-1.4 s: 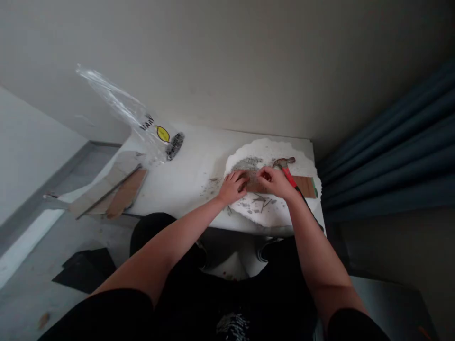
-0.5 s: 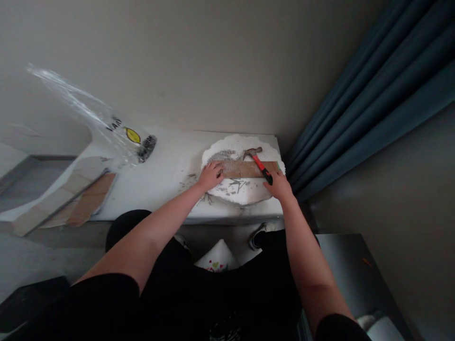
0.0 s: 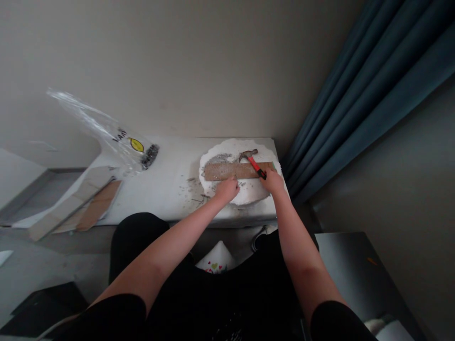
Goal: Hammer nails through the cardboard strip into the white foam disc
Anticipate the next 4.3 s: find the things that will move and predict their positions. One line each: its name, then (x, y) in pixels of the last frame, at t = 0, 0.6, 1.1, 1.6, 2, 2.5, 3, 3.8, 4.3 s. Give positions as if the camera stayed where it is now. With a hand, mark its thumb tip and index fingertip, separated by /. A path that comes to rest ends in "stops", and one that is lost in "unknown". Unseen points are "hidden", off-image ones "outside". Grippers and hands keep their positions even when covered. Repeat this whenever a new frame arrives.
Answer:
left hand: (237, 187)/(236, 189) (225, 174)/(224, 169) (218, 168)/(220, 167) (221, 170)/(223, 171) stops

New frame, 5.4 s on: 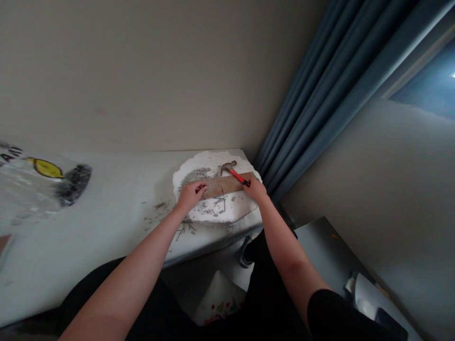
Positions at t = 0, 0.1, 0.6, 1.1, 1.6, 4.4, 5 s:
claw hammer with red and black handle: (240, 179) (240, 179) (242, 180) (231, 194) (229, 197) stops
right hand: (244, 186)/(248, 184) (243, 186)/(247, 183) (241, 184)/(240, 175) (232, 203)/(227, 189) stops

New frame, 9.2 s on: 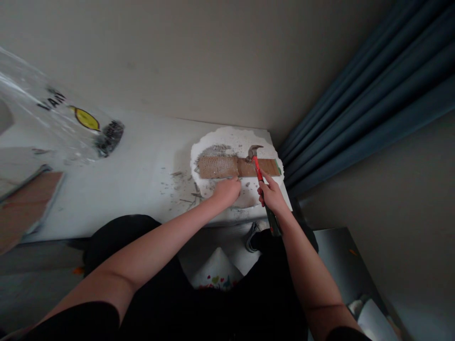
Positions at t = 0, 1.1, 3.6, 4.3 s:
claw hammer with red and black handle: (260, 177) (260, 177) (247, 180) hidden
left hand: (236, 190)/(237, 191) (222, 166)/(223, 165) (223, 170)/(222, 157) (222, 170)/(222, 157)
right hand: (259, 182)/(258, 170) (259, 183)/(259, 170) (247, 192)/(243, 173) unknown

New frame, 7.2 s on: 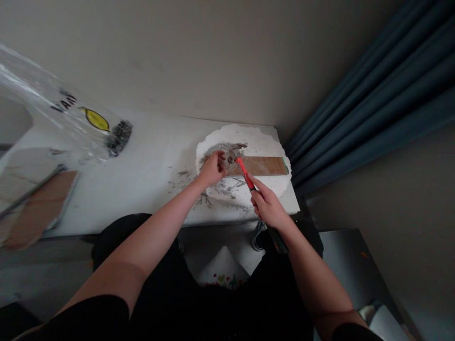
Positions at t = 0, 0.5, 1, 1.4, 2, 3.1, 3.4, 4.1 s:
claw hammer with red and black handle: (257, 179) (262, 176) (266, 173) (273, 173) (264, 175) (264, 175) (264, 175) (260, 177)
left hand: (226, 171)/(225, 155) (223, 168)/(225, 154) (227, 169)/(230, 164) (245, 185)/(244, 187) (242, 187)/(241, 188) (230, 165)/(231, 165) (230, 165)/(231, 165) (230, 167)/(229, 157)

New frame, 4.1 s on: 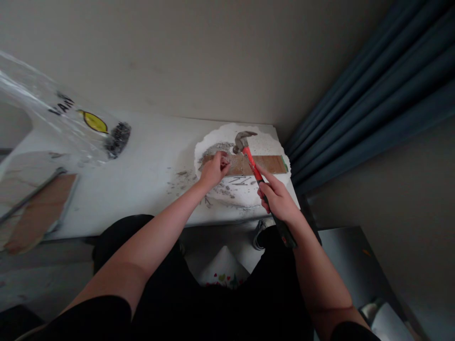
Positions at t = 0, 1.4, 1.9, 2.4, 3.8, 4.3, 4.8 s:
claw hammer with red and black handle: (258, 176) hidden (251, 181) hidden hidden (248, 184) (269, 174)
left hand: (228, 167)/(227, 157) (228, 168)/(224, 157) (228, 169)/(225, 157) (228, 169)/(224, 157) (227, 169)/(223, 152) (221, 166)/(220, 151) (229, 171)/(230, 170)

